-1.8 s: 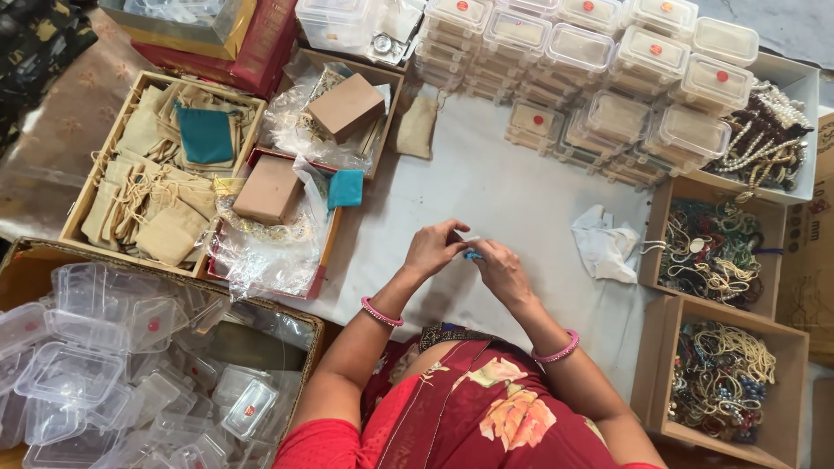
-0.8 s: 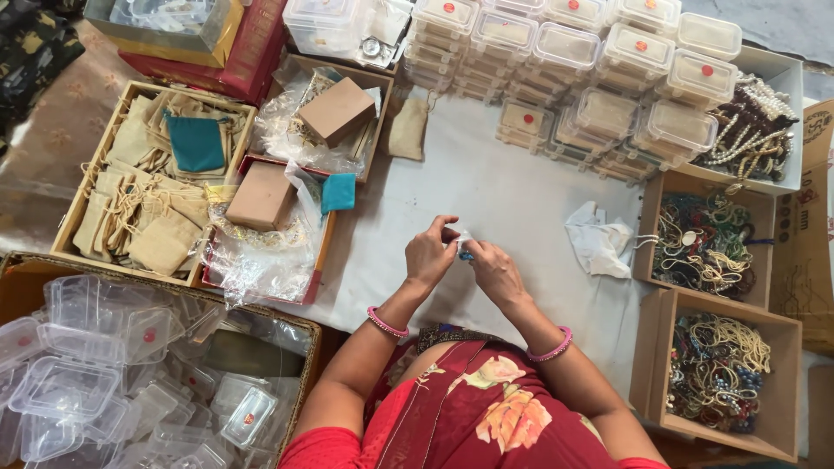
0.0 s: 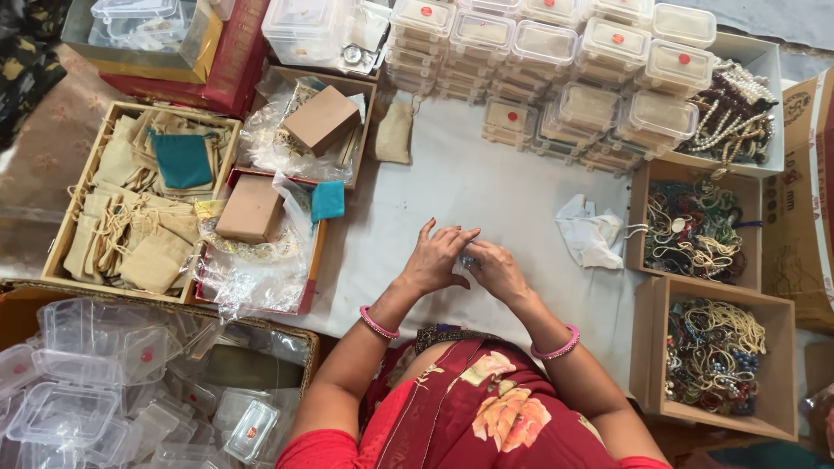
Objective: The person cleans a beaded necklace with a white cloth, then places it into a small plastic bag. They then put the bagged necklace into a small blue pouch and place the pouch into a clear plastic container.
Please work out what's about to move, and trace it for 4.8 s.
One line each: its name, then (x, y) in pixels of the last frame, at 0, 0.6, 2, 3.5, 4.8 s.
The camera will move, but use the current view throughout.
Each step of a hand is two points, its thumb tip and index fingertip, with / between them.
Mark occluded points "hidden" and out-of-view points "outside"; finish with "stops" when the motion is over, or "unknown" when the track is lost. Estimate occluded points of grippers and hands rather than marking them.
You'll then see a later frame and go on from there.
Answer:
blue bead necklace in small plastic bag: (465, 259) (458, 255) (469, 251) (481, 255) (513, 263)
left hand: (468, 289)/(478, 232) (470, 270)/(459, 241) (459, 259)/(459, 243) (478, 259)/(490, 218) (525, 275)/(522, 252)
right hand: (469, 264)/(464, 252) (471, 265)/(461, 252) (465, 262)/(467, 241) (478, 260)/(483, 254) (532, 264)/(530, 256)

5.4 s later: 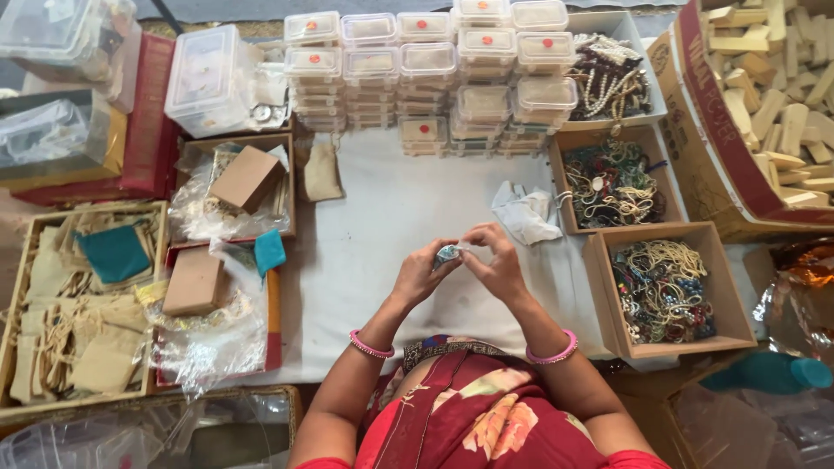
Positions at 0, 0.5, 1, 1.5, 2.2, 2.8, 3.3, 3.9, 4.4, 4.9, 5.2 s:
blue bead necklace in small plastic bag: (450, 253) (437, 255) (429, 252) (439, 253) (449, 245) (442, 255) (473, 261) (497, 260) (460, 245) (484, 251) (492, 249)
teal drawstring pouch: (113, 254) (113, 254) (113, 254) (113, 254) (113, 254) (129, 237) (409, 224) (425, 232) (445, 233) (449, 221) (458, 223)
left hand: (459, 260)/(454, 240) (448, 264)/(444, 238) (440, 256)/(431, 243) (423, 250)/(411, 233) (132, 303)/(126, 301) (143, 255)/(143, 258) (390, 211)/(400, 201) (439, 248)/(435, 246) (445, 235)/(440, 235) (469, 242)/(465, 240) (473, 245)/(470, 242)
right hand: (464, 253)/(466, 240) (442, 271)/(443, 254) (444, 256)/(444, 249) (443, 261)/(438, 237) (452, 246)/(451, 229) (447, 254)/(449, 242) (479, 261)/(479, 250) (498, 268)/(500, 253) (469, 254)/(469, 245) (473, 252)/(479, 244) (483, 248)/(491, 241)

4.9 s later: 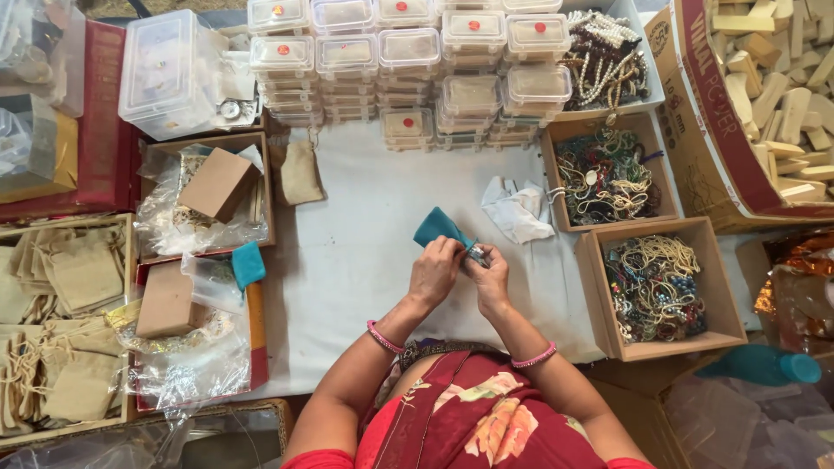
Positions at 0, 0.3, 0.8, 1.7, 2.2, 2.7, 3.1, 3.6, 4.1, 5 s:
teal drawstring pouch: (440, 231) (450, 232) (466, 250) (447, 259) (475, 217) (457, 236) (461, 234) (448, 236) stops
left hand: (461, 252)/(457, 250) (466, 254)/(463, 250) (458, 250)/(457, 241) (424, 269)/(431, 264) (418, 247)/(425, 255) (429, 255)/(424, 254) (446, 260)/(440, 237) (426, 274)/(425, 264) (437, 265)/(433, 257) (443, 260)/(445, 251)
right hand: (466, 256)/(472, 247) (476, 251)/(485, 243) (471, 253)/(480, 246) (441, 294)/(444, 258) (479, 241)/(483, 234) (458, 254)/(483, 224) (462, 243)/(474, 220) (481, 266)/(475, 249) (461, 255)/(453, 249) (462, 255)/(459, 248)

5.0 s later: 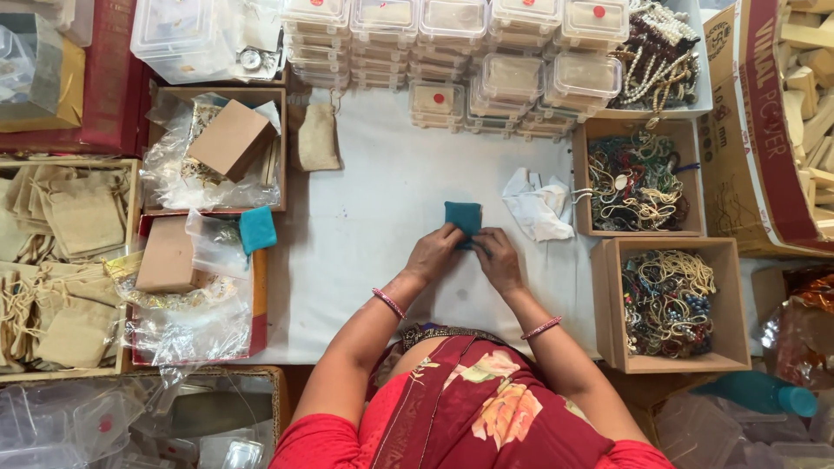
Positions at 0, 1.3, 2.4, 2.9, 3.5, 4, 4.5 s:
clear hinged plastic container: hidden hidden (216, 456) outside (441, 245) (423, 230) (378, 231)
left hand: (456, 248)/(461, 238) (456, 256)/(458, 245) (222, 397)/(184, 416) (158, 423)/outside (438, 262)/(440, 230) (387, 237)/(363, 218) (386, 239)/(371, 220)
right hand: (477, 245)/(475, 237) (473, 243)/(475, 241) (455, 231)/(458, 227) (460, 241)/(463, 233) (463, 244)/(462, 219) (451, 254)/(455, 239) (463, 248)/(465, 239)

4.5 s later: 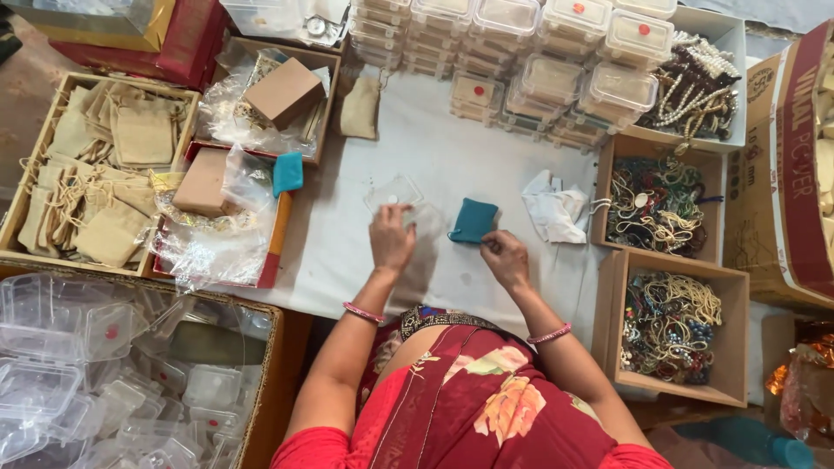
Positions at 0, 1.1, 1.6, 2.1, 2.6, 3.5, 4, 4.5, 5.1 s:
teal drawstring pouch: (474, 221) (417, 221) (408, 214) (410, 227) (409, 235) (413, 240) (410, 242) (415, 241) (425, 233)
clear hinged plastic container: (405, 208) (385, 198) (385, 198) (396, 211) (400, 217) (405, 222) (402, 226) (410, 228) (429, 217)
left hand: (411, 221)/(400, 199) (415, 228)/(412, 208) (396, 212)/(390, 196) (405, 227)/(402, 212) (399, 232)/(401, 219) (396, 241)/(398, 235) (410, 274)/(400, 236) (411, 273)/(406, 243) (419, 256)/(415, 221)
right hand: (481, 247)/(484, 239) (438, 216)/(441, 208) (435, 218)/(441, 207) (426, 227)/(426, 201) (429, 225)/(426, 215) (439, 252)/(440, 246) (439, 258)/(440, 252) (439, 252)/(434, 251) (442, 248)/(446, 233)

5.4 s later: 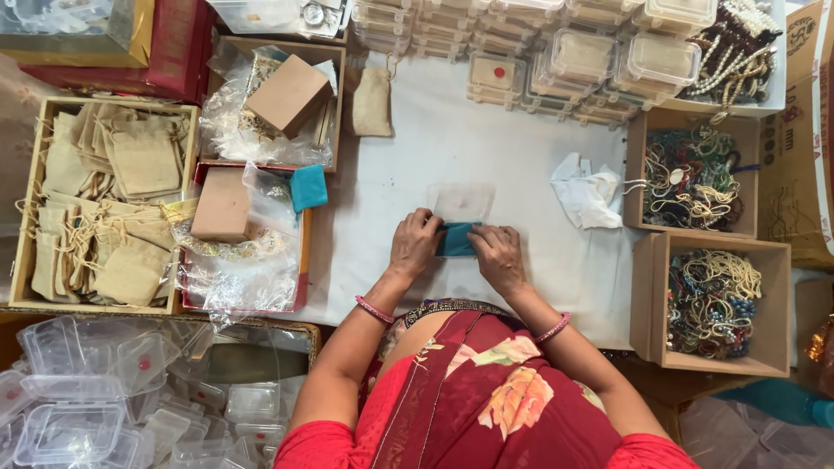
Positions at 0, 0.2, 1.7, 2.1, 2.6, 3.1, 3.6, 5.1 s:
teal drawstring pouch: (456, 240) (457, 240) (493, 227) (490, 226) (492, 223) (491, 226) (492, 227) (497, 217)
clear hinged plastic container: (459, 220) (461, 221) (416, 161) stops
left hand: (443, 235)/(440, 217) (436, 231)/(440, 225) (445, 227)/(446, 210) (469, 255)/(474, 251) (469, 243)/(476, 236) (478, 242)/(486, 234) (476, 255)/(476, 249) (473, 206)/(470, 183)
right hand: (475, 246)/(471, 234) (475, 247)/(474, 225) (496, 253)/(498, 243) (501, 253)/(501, 246) (499, 261)/(503, 257) (498, 243)/(501, 240) (493, 264)/(498, 250) (499, 235)/(503, 222)

